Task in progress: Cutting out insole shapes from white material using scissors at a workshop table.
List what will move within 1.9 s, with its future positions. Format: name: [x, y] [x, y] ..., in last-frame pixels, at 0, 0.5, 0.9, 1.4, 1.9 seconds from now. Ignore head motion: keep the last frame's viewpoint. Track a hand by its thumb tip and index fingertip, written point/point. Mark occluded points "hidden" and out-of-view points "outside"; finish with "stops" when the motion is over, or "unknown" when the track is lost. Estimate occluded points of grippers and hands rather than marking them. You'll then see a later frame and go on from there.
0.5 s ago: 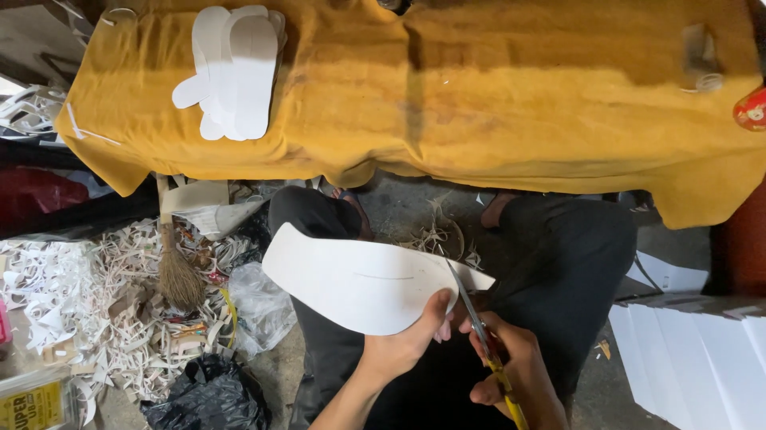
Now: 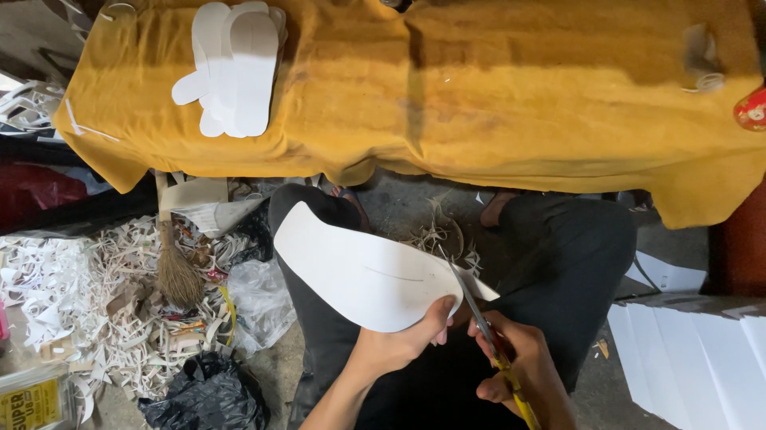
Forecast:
white insole cutout: [365, 272] [372, 262] [374, 259] [378, 253] [385, 254]
left hand: [453, 296]/[439, 338] [438, 283]/[439, 298] [443, 287]/[441, 308] [447, 291]/[438, 314] [449, 296]/[445, 312]

